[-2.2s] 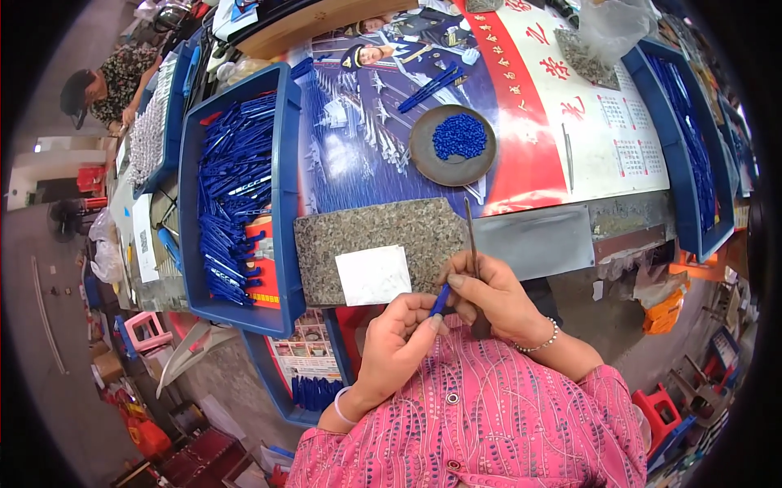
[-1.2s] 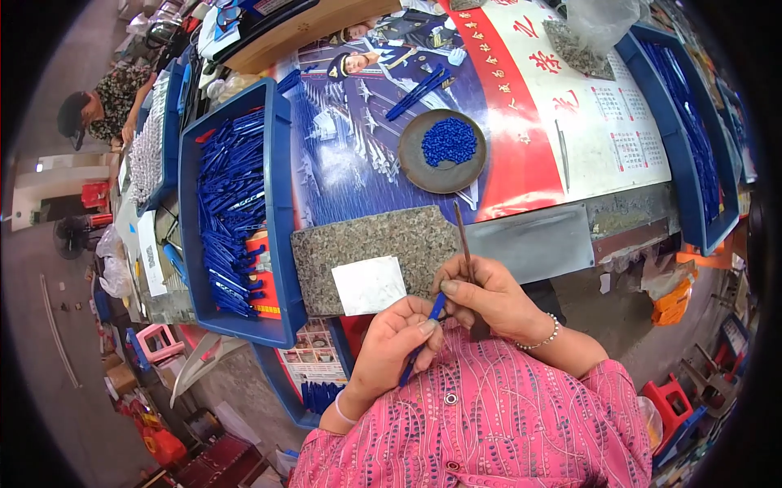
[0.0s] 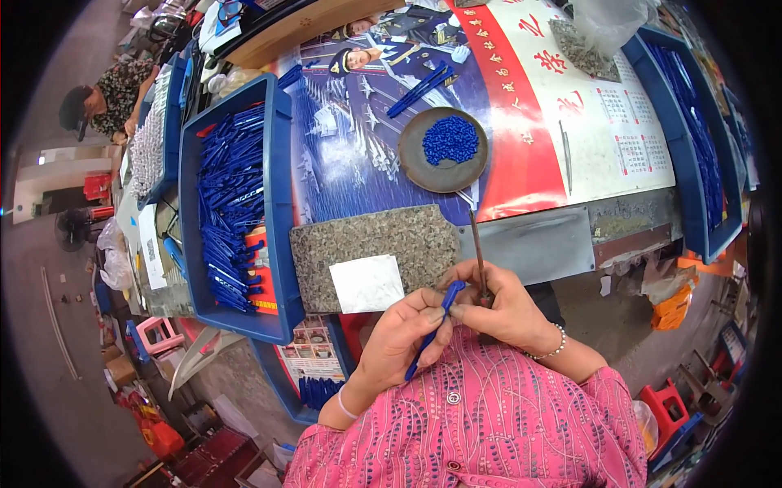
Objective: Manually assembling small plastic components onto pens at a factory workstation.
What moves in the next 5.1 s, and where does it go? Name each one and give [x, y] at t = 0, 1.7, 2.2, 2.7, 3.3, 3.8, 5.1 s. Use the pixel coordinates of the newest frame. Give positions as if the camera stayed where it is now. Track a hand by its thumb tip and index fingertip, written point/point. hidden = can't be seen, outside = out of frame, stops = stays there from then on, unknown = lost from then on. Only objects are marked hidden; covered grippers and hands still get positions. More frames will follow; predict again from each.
blue plastic pen piece with hooked end: [434, 328] [450, 315] [451, 309] [440, 311] [443, 313] [433, 316] [436, 316]
left hand: [435, 309]/[446, 308] [454, 321]/[451, 301] [453, 317]/[449, 298] [449, 315]/[439, 301] [451, 317]/[441, 303] [442, 320]/[436, 301] [438, 320]/[439, 304]
right hand: [455, 309]/[449, 283] [470, 283]/[455, 279] [465, 290]/[450, 274] [455, 302]/[447, 270] [459, 301]/[459, 266] [454, 285]/[445, 274] [450, 283]/[442, 284]

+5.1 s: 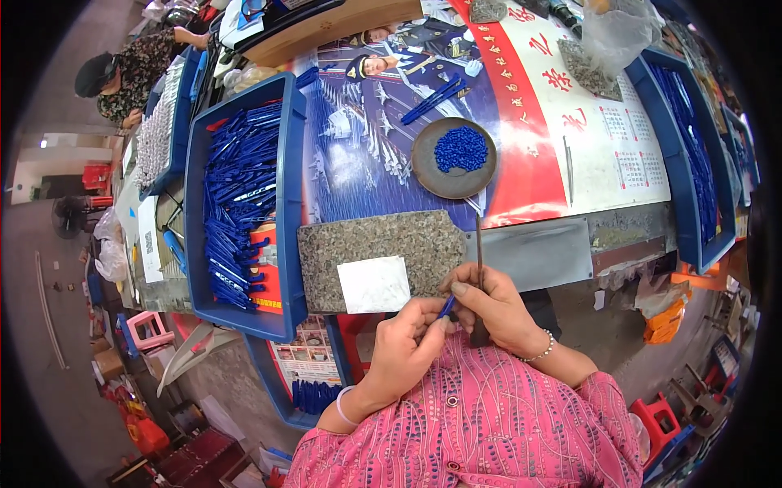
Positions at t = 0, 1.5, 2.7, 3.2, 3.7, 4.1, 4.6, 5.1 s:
blue plastic pen piece with hooked end: [441, 317] [430, 308] [382, 299] [425, 297] stops
dark-handled screwdriver: [480, 278] [516, 208] [501, 159] stops
metal tweezers: [568, 170] [568, 170] [590, 164] [467, 276] [452, 266] [450, 265] [447, 267] [445, 270]
left hand: [443, 322]/[444, 306] [435, 314]/[430, 294] [383, 303]/[380, 289] [417, 312]/[413, 304] stops
right hand: [456, 285]/[448, 287] [504, 222]/[508, 184] [594, 157]/[590, 154] [454, 287]/[459, 271] [434, 283]/[437, 272] [431, 284]/[433, 274] stops

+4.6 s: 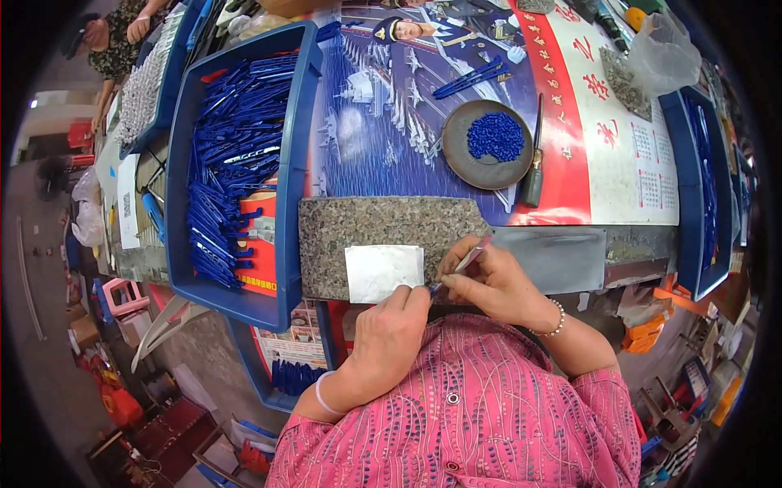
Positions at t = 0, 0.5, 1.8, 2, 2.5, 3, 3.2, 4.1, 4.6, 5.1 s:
metal tweezers: [466, 261] [464, 264] [448, 287] [461, 266] [463, 264] [463, 266] [464, 266] [463, 262] [456, 271] [479, 246]
right hand: [448, 281]/[450, 270] [447, 283]/[449, 272] [440, 302]/[441, 289] [444, 287]/[444, 278] [446, 282]/[449, 273] [445, 285]/[451, 273] [447, 286]/[449, 274] [448, 282]/[448, 274] [440, 291]/[444, 277] [465, 269]/[468, 250]

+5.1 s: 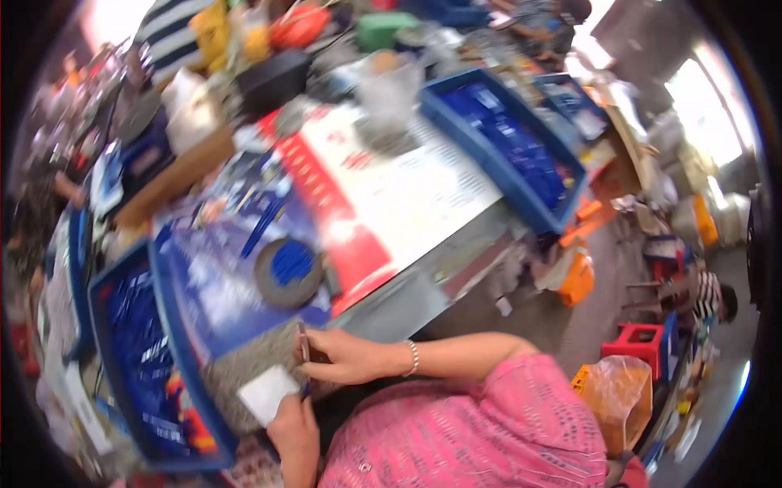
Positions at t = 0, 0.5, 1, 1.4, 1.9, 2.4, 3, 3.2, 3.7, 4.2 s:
blue plastic pen piece with hooked end: [303, 394] [297, 403] [316, 401] [313, 416] [307, 420] [309, 412] [307, 403] [310, 404] [309, 405] [317, 421]
dark-handled screwdriver: [329, 268] [329, 268] [324, 258] [325, 249] [322, 333] [296, 370] [327, 443] [280, 412] [296, 389] [316, 365]
metal tweezers: [303, 345] [389, 228] [377, 239] stops
left hand: [306, 401]/[301, 401] [300, 407]/[300, 404] [320, 409]/[320, 398] [311, 412]/[314, 397] [298, 413]/[314, 405] [309, 411]/[319, 404] [312, 410]/[326, 414] [314, 409]/[327, 412] [311, 411]/[326, 407] [320, 428]/[321, 411]
right hand: [309, 365]/[306, 351] [393, 245]/[396, 214] [344, 267]/[341, 239] [342, 246]/[338, 222] [328, 317]/[328, 316] [291, 370]/[293, 371] [305, 417]/[301, 411] [286, 408]/[279, 407] [293, 390]/[289, 389] [313, 398]/[312, 396]

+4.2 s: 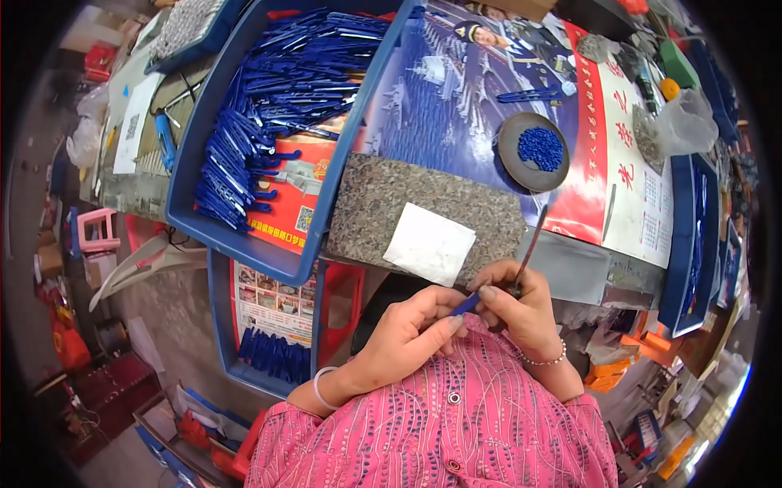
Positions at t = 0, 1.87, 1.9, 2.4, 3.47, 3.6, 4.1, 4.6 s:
blue plastic pen piece with hooked end: [457, 312] [430, 238] [430, 238] [431, 241] [436, 272] [440, 272] [464, 284] [460, 279]
dark-handled screwdriver: [525, 262] [507, 275] [507, 275] [512, 275] [617, 191] [600, 175] stops
metal tweezers: [608, 213] [608, 213] [608, 213] [608, 213] [608, 213] [608, 213] [624, 210] [492, 278]
left hand: [457, 322]/[465, 304] [435, 246]/[445, 251] [435, 246]/[446, 251] [437, 251]/[442, 255] [443, 280]/[439, 252] [444, 281]/[449, 256] [469, 272]/[483, 259] [464, 261]/[479, 257]
right hand: [483, 289]/[477, 284] [506, 310]/[499, 276] [506, 310]/[499, 276] [506, 309]/[500, 277] [593, 203]/[605, 186] [603, 202]/[619, 191] [631, 223]/[630, 214] [511, 299]/[514, 283]

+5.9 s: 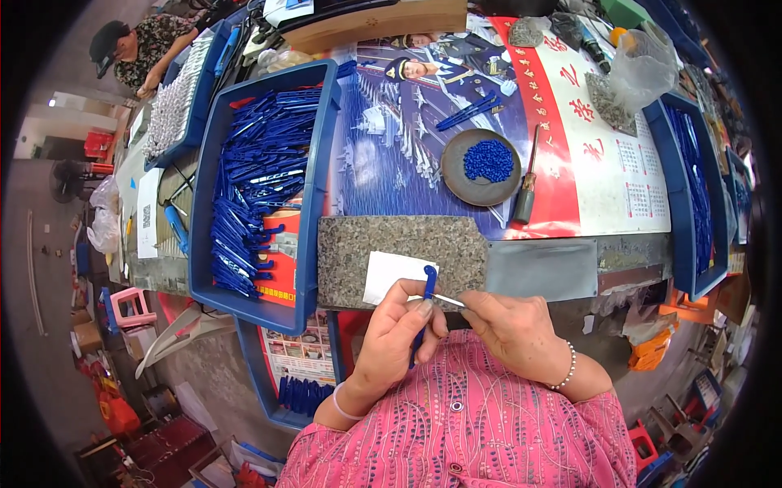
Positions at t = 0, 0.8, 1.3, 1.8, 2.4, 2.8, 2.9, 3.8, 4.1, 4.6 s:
blue plastic pen piece with hooked end: [423, 312] [425, 299] [430, 306] [408, 304] [414, 298] [413, 295] [414, 295] [414, 305] [416, 319] [423, 328]
metal tweezers: [455, 303] [448, 305] [447, 288] [580, 188] [579, 196] stops
round dish of small blue parts: [480, 167] [480, 167] [480, 167] [480, 167] [490, 149] [501, 148] stops
left hand: [426, 305]/[434, 293] [429, 305]/[430, 294] [429, 298]/[438, 291] [408, 292]/[417, 281] [412, 285]/[418, 276] [411, 285]/[416, 273] [412, 284]/[415, 271] [413, 299]/[404, 266] [409, 307]/[424, 289] [422, 322]/[442, 290]
right hand: [467, 317]/[469, 303] [460, 318]/[457, 306] [453, 299]/[449, 288] [585, 197]/[587, 191] [501, 190]/[509, 189] [496, 204]/[497, 196] [483, 208]/[483, 200] [477, 295]/[477, 284] [491, 289]/[477, 287] [485, 297]/[473, 285]

